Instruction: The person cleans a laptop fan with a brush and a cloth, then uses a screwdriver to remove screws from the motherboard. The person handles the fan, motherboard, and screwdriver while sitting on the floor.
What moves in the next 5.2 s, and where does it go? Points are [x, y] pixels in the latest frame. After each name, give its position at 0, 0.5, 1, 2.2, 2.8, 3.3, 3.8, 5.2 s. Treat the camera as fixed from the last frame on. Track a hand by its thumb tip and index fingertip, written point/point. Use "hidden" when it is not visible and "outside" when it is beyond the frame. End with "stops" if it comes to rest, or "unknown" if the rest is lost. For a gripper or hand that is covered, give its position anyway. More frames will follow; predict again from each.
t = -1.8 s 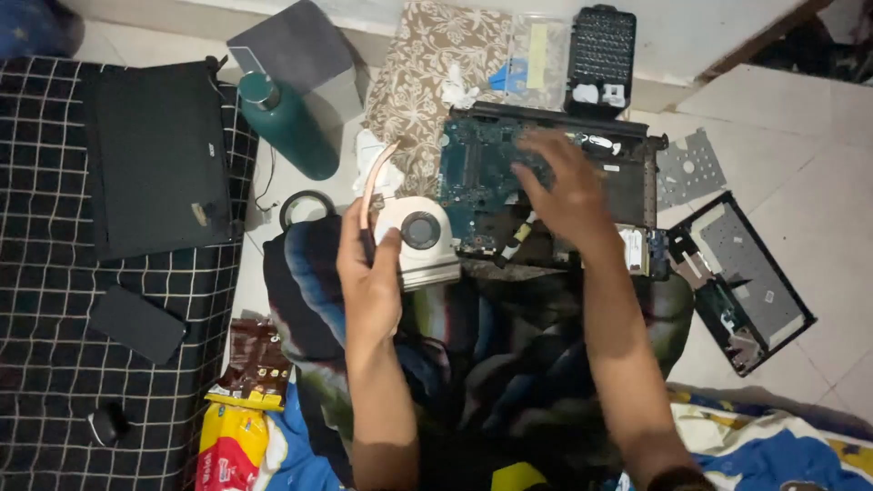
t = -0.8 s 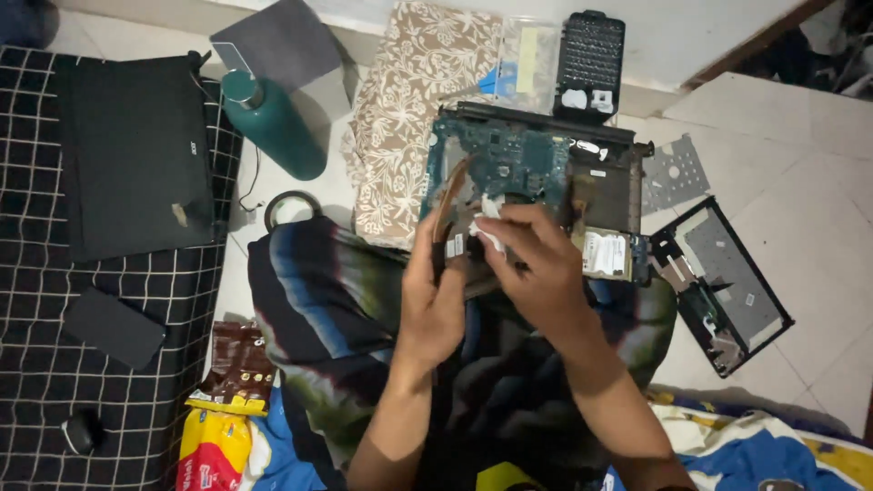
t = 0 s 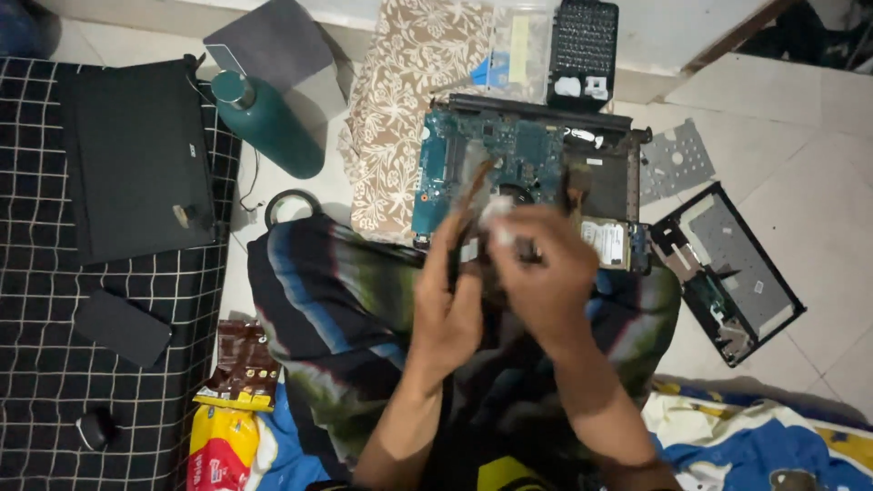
laptop fan with copper heat pipe: [480, 247] [482, 250] [479, 262] [467, 244] [473, 248] [463, 246] [457, 245] [475, 252]
crumpled white cloth: [496, 218] [499, 216] [565, 213] [470, 262] [461, 284] [440, 297] [466, 277] [463, 305]
left hand: [466, 266]/[462, 214] [470, 265]/[472, 206] [456, 265]/[448, 199] [431, 261]/[436, 207] [432, 266]/[438, 214] [408, 256]/[417, 205] [402, 259]/[399, 200] [428, 259]/[408, 202]
right hand: [495, 222]/[494, 225] [495, 216]/[490, 212] [562, 211]/[577, 196] [472, 276]/[451, 256] [464, 282]/[449, 265] [451, 294]/[432, 283] [472, 285]/[451, 274] [472, 298]/[440, 310]

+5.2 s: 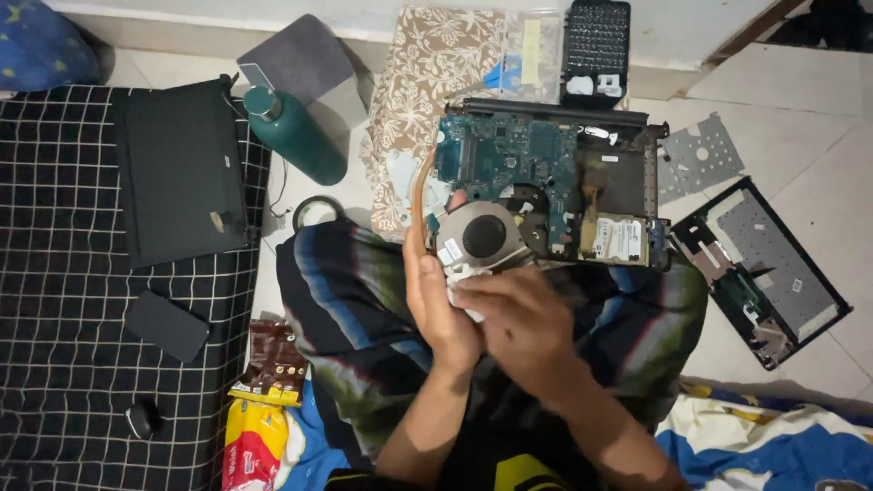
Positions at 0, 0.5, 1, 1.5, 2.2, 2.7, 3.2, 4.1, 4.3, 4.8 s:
laptop fan with copper heat pipe: [479, 243] [455, 255] [455, 257] [478, 258] [474, 262] [496, 266] [482, 267] [491, 273] [469, 272] [379, 243]
crumpled white cloth: [467, 292] [561, 245] [538, 270] [520, 242] [487, 246] [545, 202] [505, 268] [487, 225] [461, 239] [627, 165]
left hand: [433, 249]/[415, 197] [395, 256]/[396, 202] [468, 285]/[376, 201] [459, 256]/[409, 190] [477, 273]/[453, 229] [485, 251]/[456, 186] [483, 275]/[458, 211] [494, 271]/[476, 220] [485, 273]/[473, 243] [357, 233]/[351, 206]
right hand: [479, 289]/[448, 300] [571, 246]/[579, 240] [532, 268]/[541, 256] [539, 232]/[519, 226] [500, 239]/[485, 246] [556, 204]/[553, 209] [519, 272]/[529, 265] [500, 215]/[495, 209] [488, 235]/[478, 229] [632, 165]/[646, 162]

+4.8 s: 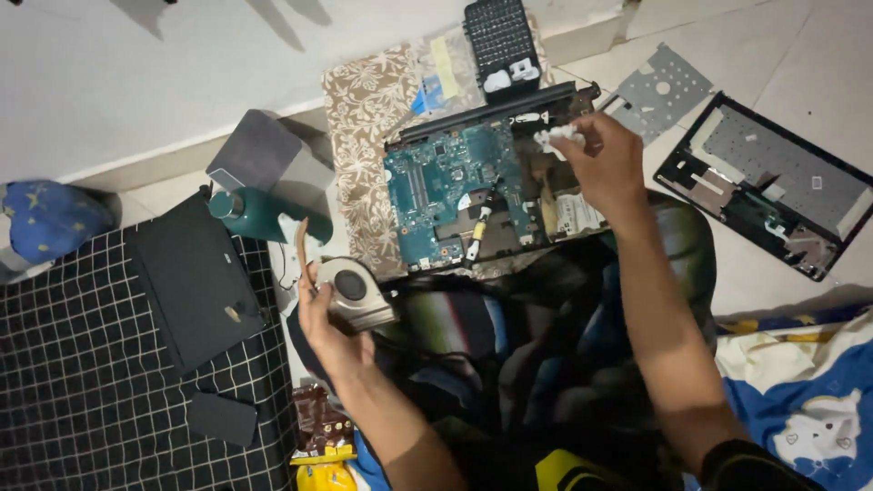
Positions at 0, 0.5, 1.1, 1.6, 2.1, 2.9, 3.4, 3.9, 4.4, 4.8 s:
laptop fan with copper heat pipe: [351, 292] [467, 311] [605, 249] [475, 242] [478, 280] [415, 285] [407, 280] [428, 263] stops
crumpled white cloth: [557, 139] [575, 170] stops
wooden-handled paintbrush: [548, 205] [548, 205] [548, 205] [548, 205] [548, 205] [548, 205] [537, 196] [575, 247] [522, 260] [531, 266]
left hand: [325, 291]/[316, 268] [438, 280]/[454, 269] [488, 252]/[463, 245] [439, 259]/[453, 249] [426, 284]/[442, 284] [370, 290]/[372, 256] [403, 295]/[377, 259] [423, 287]/[400, 252] stops
right hand: [556, 138]/[570, 130] [510, 288]/[500, 264] [619, 256]/[625, 213] [508, 241]/[512, 208] [538, 294]/[550, 241] [564, 215]/[535, 203] [559, 231]/[524, 206] [657, 243]/[630, 239] [561, 264]/[540, 259] [573, 263]/[551, 263]

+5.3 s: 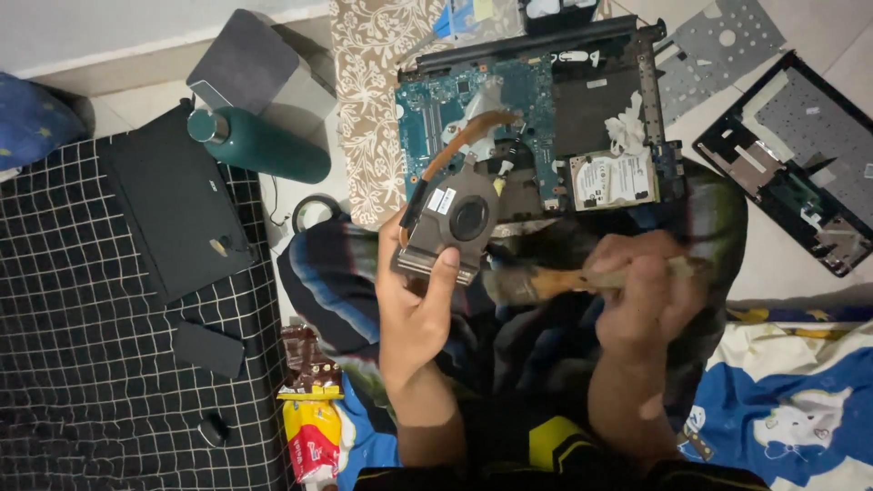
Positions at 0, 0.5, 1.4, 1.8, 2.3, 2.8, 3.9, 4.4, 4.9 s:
laptop fan with copper heat pipe: [456, 224] [463, 235] [462, 240] [462, 241] [477, 233] [470, 260] [588, 188] stops
wooden-handled paintbrush: [580, 281] [628, 287] [626, 286] [624, 285] [610, 272] [562, 244] [632, 196] [644, 179] [643, 182]
teal laptop motherboard: [471, 110] [471, 110] [471, 110] [471, 110] [471, 110] [471, 110] [471, 110] [465, 119] [433, 111]
left hand: [444, 246]/[424, 202] [449, 256]/[438, 221] [451, 264]/[437, 219] [448, 265]/[434, 218] [464, 256]/[451, 217] [465, 256]/[472, 242] [444, 183]/[442, 175] [436, 189]/[403, 184] [386, 189]/[382, 180]
right hand: [652, 249]/[601, 265] [725, 267]/[681, 275] [720, 270]/[682, 273] [718, 272]/[674, 273] [679, 266]/[658, 271] [626, 209]/[591, 227] [628, 168]/[622, 172] [631, 171]/[626, 171] [636, 172]/[624, 175]

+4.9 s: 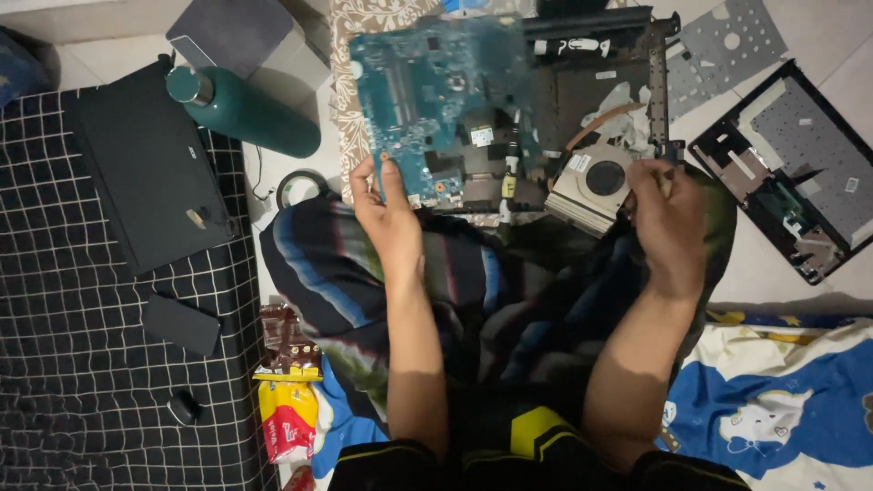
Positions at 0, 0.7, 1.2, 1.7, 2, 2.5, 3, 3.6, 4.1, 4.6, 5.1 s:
laptop fan with copper heat pipe: [595, 187] [541, 168] [524, 170] stops
wooden-handled paintbrush: [648, 180] [593, 160] [574, 156] [564, 159] stops
teal laptop motherboard: [439, 89] [357, 75] [325, 79] [320, 96] [282, 125] [268, 150] [332, 164] [342, 174] [402, 153] [404, 169] [419, 164]
black and white screwdriver with yellow label: [509, 184] [509, 184] [509, 184] [509, 184] [509, 184] [564, 144] [603, 252] [543, 262] [553, 268] [574, 264] [566, 262]
left hand: [383, 170]/[378, 159] [353, 182]/[343, 174] [376, 185]/[359, 172] [385, 205]/[356, 165] [387, 223]/[341, 178] [363, 235]/[355, 197] [378, 259]/[401, 209] [387, 268]/[427, 222] [409, 284]/[409, 268] [405, 262]/[438, 277] [417, 266]/[430, 249]
right hand: [640, 169]/[626, 172] [584, 148]/[566, 154] [578, 136]/[584, 111] [523, 135]/[518, 95] [467, 238]/[461, 198] [577, 168]/[586, 149] [675, 262]/[652, 234] [592, 289]/[591, 264] [609, 293]/[603, 265] [629, 299]/[626, 265] [621, 307]/[618, 275]

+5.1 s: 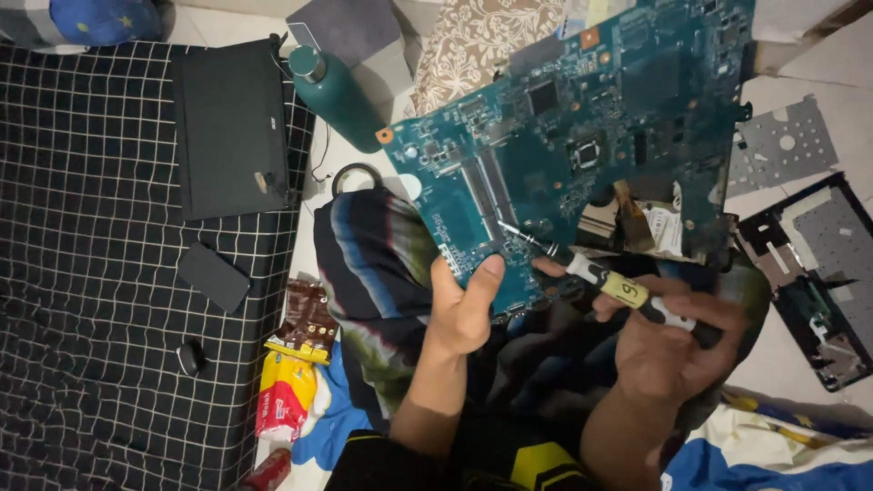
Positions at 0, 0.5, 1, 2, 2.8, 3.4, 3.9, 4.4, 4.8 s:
teal laptop motherboard: [566, 153] [553, 154] [542, 172] [502, 153] [492, 152] [492, 150] [491, 148] [482, 150] [521, 166]
black and white screwdriver with yellow label: [622, 289] [652, 279] [638, 287] [578, 241] [563, 242] [562, 238] [558, 232] [551, 228] [582, 205]
left hand: [493, 257]/[506, 246] [479, 232]/[490, 212] [480, 269]/[485, 220] [457, 246]/[473, 210] [450, 245]/[475, 216] [469, 229]/[486, 240] [465, 225]/[489, 206] [470, 232]/[472, 199] [470, 235]/[466, 198]
right hand: [677, 334]/[676, 307] [678, 315]/[696, 298] [660, 329]/[678, 307] [583, 265]/[626, 241] [577, 264]/[598, 248] [567, 264]/[601, 246] [574, 249]/[591, 253] [561, 249]/[585, 241] [540, 193]/[550, 189]

